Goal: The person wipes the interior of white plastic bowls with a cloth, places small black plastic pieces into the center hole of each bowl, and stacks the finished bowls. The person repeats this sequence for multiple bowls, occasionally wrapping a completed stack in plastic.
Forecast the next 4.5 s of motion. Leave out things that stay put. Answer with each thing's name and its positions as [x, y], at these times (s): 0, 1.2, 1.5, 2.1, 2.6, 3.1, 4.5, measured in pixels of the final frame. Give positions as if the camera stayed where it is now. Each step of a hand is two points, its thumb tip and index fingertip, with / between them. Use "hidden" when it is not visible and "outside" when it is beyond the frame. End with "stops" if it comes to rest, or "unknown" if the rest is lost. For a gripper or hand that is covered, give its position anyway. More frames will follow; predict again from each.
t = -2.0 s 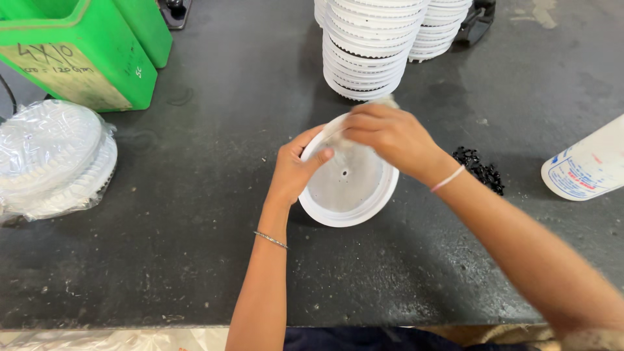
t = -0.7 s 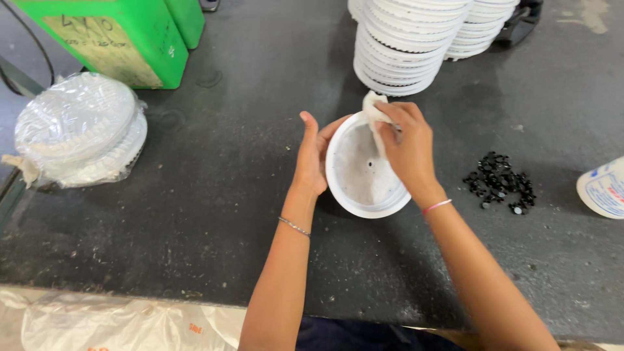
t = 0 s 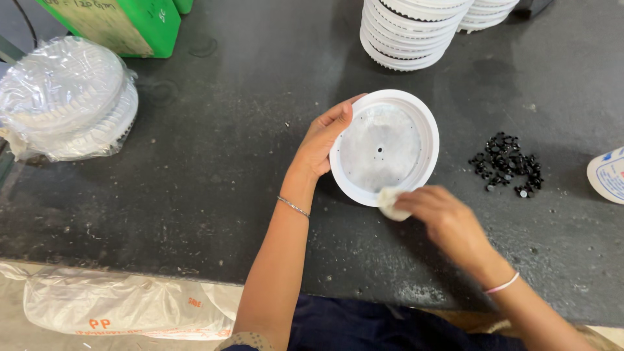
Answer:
white round plastic bowl: [383, 148] [364, 133] [365, 131] [359, 126] [369, 125] [370, 125] [384, 149]
crumpled off-white cloth: [394, 203] [465, 122] [465, 106] stops
left hand: [347, 107]/[365, 100] [310, 96]/[330, 86] [312, 98]/[329, 87] [309, 96]/[323, 84] [307, 97]/[328, 72] [311, 96]/[325, 71] [316, 94]/[363, 87]
right hand: [431, 213]/[400, 198] [465, 118]/[473, 104] [458, 121]/[469, 105] [433, 123]/[393, 129] [447, 121]/[396, 123] [451, 120]/[399, 123] [468, 116]/[417, 108]

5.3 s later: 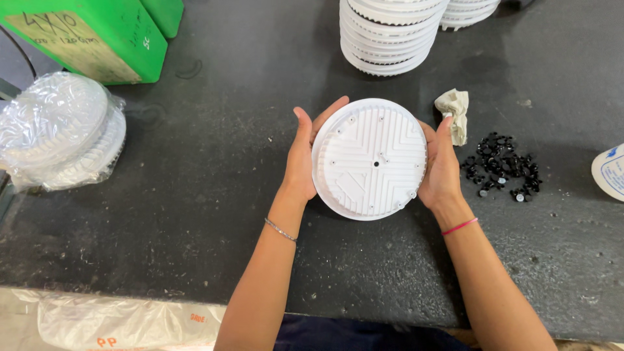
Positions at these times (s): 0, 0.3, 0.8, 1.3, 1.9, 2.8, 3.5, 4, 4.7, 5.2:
white round plastic bowl: [371, 160] [368, 163] [365, 140] [333, 136] [342, 170] [367, 169] [370, 167] stops
small black plastic plug: hidden hidden hidden hidden hidden [412, 152] [388, 168] stops
left hand: [295, 109]/[346, 102] [288, 109]/[336, 99] [290, 126]/[316, 108] [276, 112]/[301, 103] [304, 125]/[319, 127] [337, 122]/[345, 118] [351, 120]/[357, 114] stops
right hand: [452, 120]/[401, 120] [422, 133]/[399, 128] [427, 141]/[410, 125] [407, 142]/[401, 140] [468, 159]/[469, 149] [423, 152]/[419, 146] [393, 164]/[390, 159] [392, 162]/[391, 157] [389, 171]/[386, 158] [389, 170]/[386, 157]

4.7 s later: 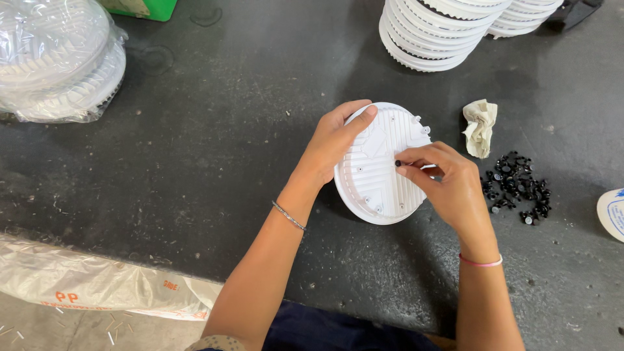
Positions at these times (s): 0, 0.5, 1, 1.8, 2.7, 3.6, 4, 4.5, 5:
white round plastic bowl: [382, 163] [383, 163] [382, 164] [382, 163] [381, 162] [364, 128] [373, 126] [389, 130] [390, 148]
small black plastic plug: [398, 163] [400, 163] [400, 164] [394, 163] [390, 161] [360, 130] [368, 135] [386, 145] [387, 147]
left hand: [371, 109]/[375, 107] [372, 109]/[376, 106] [374, 111]/[375, 107] [370, 111]/[371, 105] [371, 123]/[370, 104] [300, 80]/[330, 79] [296, 83]/[331, 76] [321, 93]/[354, 76] [305, 84]/[350, 70]
right hand: [402, 170]/[401, 156] [403, 169]/[402, 155] [402, 170]/[402, 154] [396, 171]/[406, 90] [423, 127]/[438, 97] [491, 141]/[428, 114] [503, 143]/[442, 111] [506, 144]/[450, 111] [521, 150]/[472, 112]

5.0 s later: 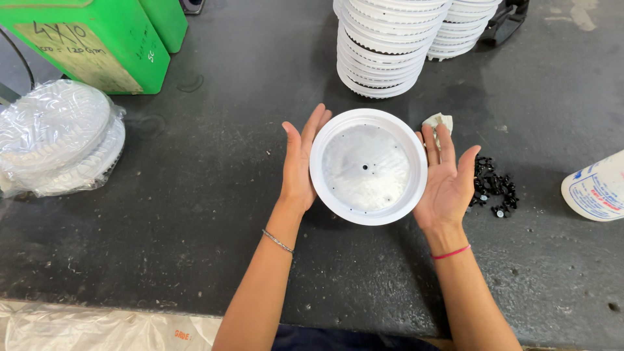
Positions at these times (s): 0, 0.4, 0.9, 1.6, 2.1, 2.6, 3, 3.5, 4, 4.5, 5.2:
white round plastic bowl: [368, 167] [369, 169] [370, 168] [366, 168] [364, 168] [337, 138] [309, 118] outside outside hidden hidden
small black plastic plug: [365, 167] [367, 168] [369, 167] [363, 168] [360, 168] [336, 140] [319, 120] hidden hidden hidden hidden
left hand: [282, 124]/[321, 106] [281, 124]/[327, 105] [286, 125]/[333, 110] [283, 123]/[332, 115] [298, 126]/[331, 123] [269, 121]/[294, 109] [251, 123]/[273, 103] [238, 127]/[268, 108] stops
right hand: [480, 150]/[436, 124] [481, 149]/[437, 123] [488, 148]/[439, 119] [481, 147]/[431, 120] [476, 148]/[427, 123] [358, 201]/[359, 172] [352, 172]/[334, 159] [429, 19]/[415, 18] outside [411, 20]/outside [438, 6]/outside

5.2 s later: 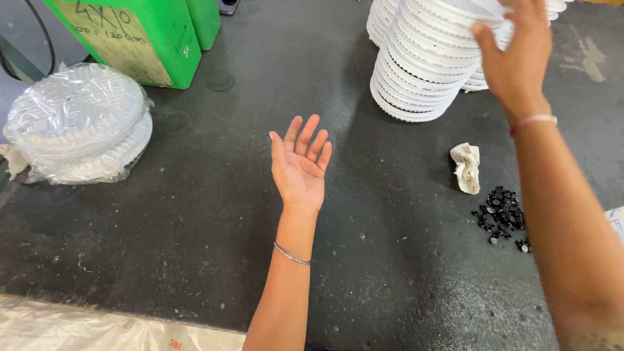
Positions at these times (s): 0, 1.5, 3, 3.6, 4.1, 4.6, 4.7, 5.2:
pair of white bowls in a clear plastic bag: [76, 111] [90, 109] [392, 206] [403, 209] [378, 211] [371, 228] [361, 227] [354, 214]
left hand: [270, 133]/[299, 117] [60, 87]/[19, 114] [395, 190]/[399, 162] [403, 186]/[400, 183] [364, 166]/[361, 159] [389, 192]/[376, 188] [384, 191]/[374, 190] [335, 158]/[330, 154]
right hand: [478, 38]/[499, 18] [391, 185]/[386, 175] [398, 198]/[406, 155] [418, 184]/[417, 183] [416, 177]/[408, 174] [389, 190]/[385, 184] [387, 190]/[384, 186] [387, 183]/[383, 186]

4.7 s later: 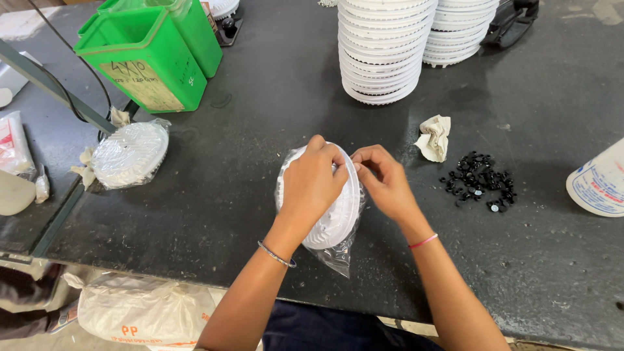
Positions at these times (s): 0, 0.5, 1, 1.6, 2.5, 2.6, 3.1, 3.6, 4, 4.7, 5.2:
pair of white bowls in a clear plastic bag: [327, 198] [318, 187] [321, 185] [320, 193] [333, 194] [334, 194] [342, 193] [328, 186] [328, 187] [333, 188] [337, 188]
left hand: [345, 166]/[337, 166] [291, 142]/[286, 139] [326, 147]/[321, 141] [352, 174]/[347, 168] [297, 147]/[298, 154] [300, 152]/[300, 162] [299, 157]/[294, 162] [288, 150]/[284, 156] [284, 149]/[280, 156] [281, 148]/[277, 166] [295, 154]/[291, 160]
right hand: [356, 167]/[354, 164] [363, 162]/[361, 165] [375, 157]/[366, 155] [362, 180]/[350, 164] [390, 172]/[399, 167] [386, 174]/[394, 169] [413, 168]/[416, 163] [364, 209]/[358, 179] [380, 204]/[382, 204] [407, 175]/[406, 168] [387, 176]/[383, 177]

